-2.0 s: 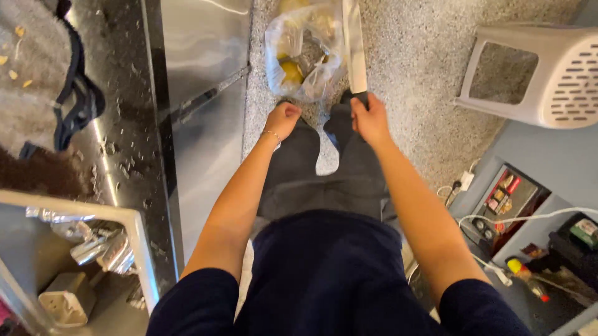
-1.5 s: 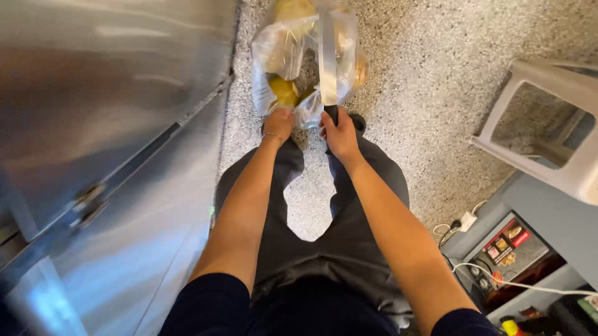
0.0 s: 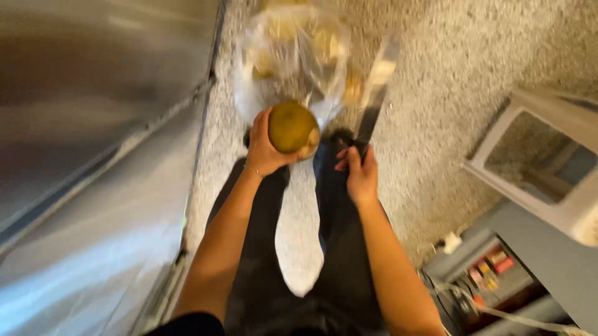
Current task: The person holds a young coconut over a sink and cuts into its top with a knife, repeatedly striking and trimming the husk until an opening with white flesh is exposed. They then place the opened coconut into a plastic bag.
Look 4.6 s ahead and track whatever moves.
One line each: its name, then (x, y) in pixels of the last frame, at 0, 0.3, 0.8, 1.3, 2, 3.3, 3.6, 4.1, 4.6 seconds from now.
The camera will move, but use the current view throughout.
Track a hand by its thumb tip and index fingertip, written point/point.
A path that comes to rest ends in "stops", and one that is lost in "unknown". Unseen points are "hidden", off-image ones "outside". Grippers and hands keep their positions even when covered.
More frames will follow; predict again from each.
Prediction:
yellow-green young coconut: (292, 129) (297, 193) hidden outside outside outside outside outside outside
large knife with black handle: (376, 93) (448, 129) hidden hidden hidden hidden hidden hidden hidden
left hand: (300, 154)/(270, 107) (237, 188)/(286, 160) unknown
right hand: (351, 148)/(347, 149) (415, 192)/(405, 190) outside outside unknown

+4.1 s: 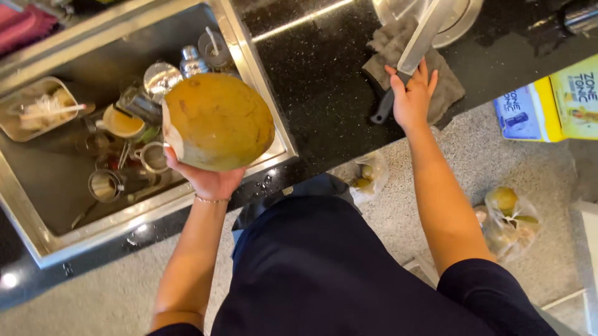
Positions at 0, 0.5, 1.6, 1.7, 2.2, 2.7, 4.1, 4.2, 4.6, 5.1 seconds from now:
yellow-green young coconut: (218, 121) (187, 151) (177, 152) (174, 152) (196, 135) (285, 104) (360, 49) (369, 47) (357, 39) (365, 55)
large knife with black handle: (419, 45) (305, 26) (280, 74) (269, 83) (326, 100) (394, 95) (449, 68) (448, 68) (426, 69) (396, 68)
grey cloth: (416, 70) (328, 43) (360, 70) stops
left hand: (163, 149)/(202, 102) (141, 200)/(173, 138) (195, 193)/(108, 152) (193, 189)/(99, 153) (143, 153)/(180, 127) (245, 86)/(267, 90) (350, 15)/(352, 13) (364, 26)/(374, 12) (355, 58)/(330, 10) (373, 88)/(355, 25)
right hand: (394, 75)/(386, 68) (304, 58)/(299, 46) (261, 151)/(239, 133) (253, 154)/(232, 137) (282, 170)/(261, 148) (344, 140)/(327, 114) (419, 103)/(400, 102) (419, 102)/(399, 101) (409, 104)/(402, 90) (398, 114)/(403, 106)

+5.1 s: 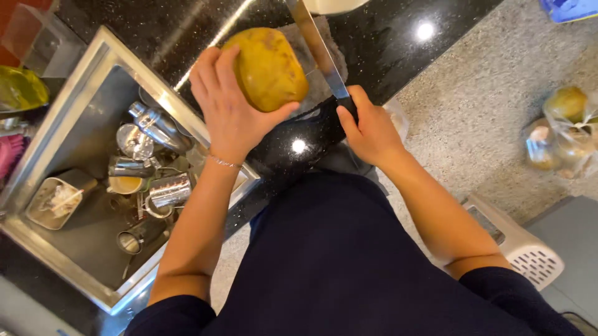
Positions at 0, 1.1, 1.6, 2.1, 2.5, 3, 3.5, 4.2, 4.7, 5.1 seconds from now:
yellow-green young coconut: (265, 70) (274, 87) (275, 89) (271, 89) (276, 89) (274, 88) (272, 81) (257, 95) (264, 83) (271, 76)
large knife with black handle: (320, 54) (287, 55) (298, 80) (289, 69) (292, 70) (307, 97) (292, 67) (308, 70) (283, 61) (290, 55)
left hand: (293, 97)/(237, 46) (296, 114)/(262, 63) (297, 116)/(264, 71) (295, 116)/(267, 73) (293, 116)/(268, 72) (294, 115)/(269, 67) (289, 111)/(261, 58) (269, 119)/(234, 63) (284, 104)/(251, 57) (292, 96)/(262, 53)
right hand: (342, 106)/(347, 92) (322, 118)/(332, 109) (325, 132)/(336, 125) (317, 122)/(327, 115) (318, 125)/(327, 117) (327, 136)/(334, 124) (313, 115)/(320, 103) (328, 132)/(338, 123) (308, 117)/(317, 108) (316, 114)/(324, 102)

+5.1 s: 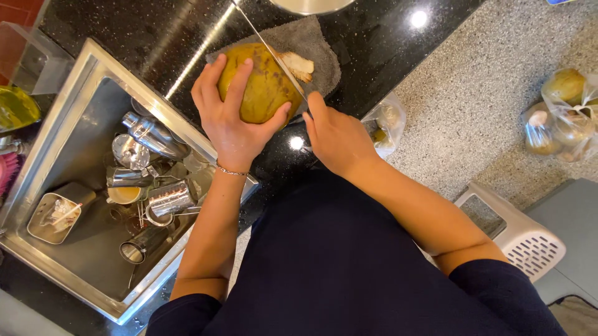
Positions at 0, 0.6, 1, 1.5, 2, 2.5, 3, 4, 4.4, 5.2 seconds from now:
yellow-green young coconut: (259, 85) (258, 80) (254, 84) (260, 89) (263, 83) (263, 86) (243, 79) (249, 99) (249, 94) (247, 91)
large knife with black handle: (278, 62) (294, 83) (293, 83) (282, 66) (294, 73) (300, 83) (293, 64) (280, 77) (263, 70) (264, 77)
left hand: (281, 103)/(248, 63) (280, 98)/(247, 55) (274, 98)/(241, 56) (285, 110)/(259, 78) (285, 102)/(261, 69) (282, 102)/(257, 69) (263, 100)/(219, 52) (283, 127)/(223, 75) (282, 119)/(236, 73) (277, 117)/(242, 72)
right hand: (307, 119)/(315, 107) (321, 133)/(328, 120) (325, 135)/(333, 124) (306, 118)/(316, 106) (319, 127)/(326, 111) (323, 138)/(330, 123) (322, 130)/(327, 111) (307, 129)/(308, 109) (302, 127)/(303, 109) (303, 129)/(307, 118)

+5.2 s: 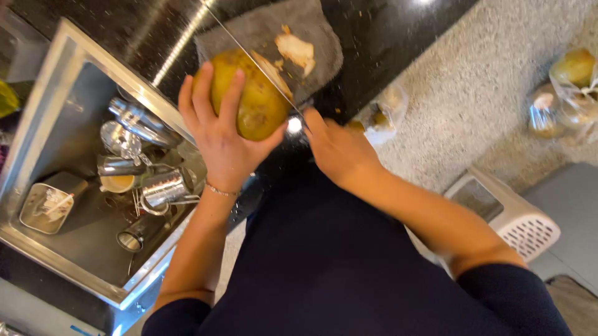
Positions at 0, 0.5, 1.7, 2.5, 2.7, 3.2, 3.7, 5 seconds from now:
yellow-green young coconut: (249, 94) (251, 95) (248, 102) (246, 94) (247, 92) (232, 88) (233, 87) (222, 118)
large knife with black handle: (266, 75) (275, 75) (272, 81) (272, 72) (292, 91) (282, 94) (279, 86) (275, 66)
left hand: (281, 121)/(243, 75) (283, 120)/(244, 75) (278, 124)/(240, 77) (275, 122)/(235, 74) (275, 120)/(238, 74) (254, 111)/(214, 53) (245, 103)/(210, 41) (240, 153)/(186, 104)
right hand: (308, 132)/(312, 120) (314, 134)/(317, 120) (305, 124)/(309, 111) (302, 121)/(308, 108) (314, 136)/(317, 122) (309, 138)/(316, 128) (303, 128)/(307, 114) (313, 121)/(320, 108)

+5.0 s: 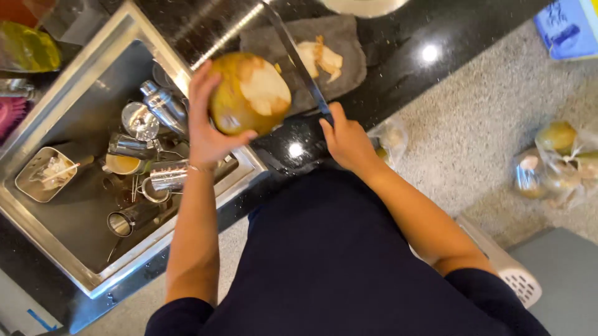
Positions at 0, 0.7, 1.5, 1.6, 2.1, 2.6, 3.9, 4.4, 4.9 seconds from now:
yellow-green young coconut: (248, 94) (253, 117) (248, 131) (246, 133) (246, 138) (247, 140) (249, 133) (264, 125) (265, 116)
large knife with black handle: (299, 65) (302, 40) (300, 42) (294, 42) (283, 56) (284, 66) (277, 95) stops
pale coconut husk slices: (321, 59) (321, 59) (321, 59) (321, 59) (321, 59) (321, 59) (295, 53) (293, 59) (350, 28)
left hand: (256, 130)/(220, 75) (270, 132)/(211, 89) (261, 147)/(196, 105) (260, 148)/(200, 109) (258, 159)/(206, 109) (258, 161)/(208, 112) (266, 150)/(205, 113) (286, 146)/(235, 94) (281, 135)/(230, 83)
right hand: (323, 120)/(331, 110) (288, 87)/(296, 56) (282, 112)/(294, 77) (281, 114)/(292, 79) (282, 122)/(281, 85) (285, 129)/(288, 92) (292, 61)/(315, 34) (288, 70)/(295, 43) (347, 26)/(355, 14)

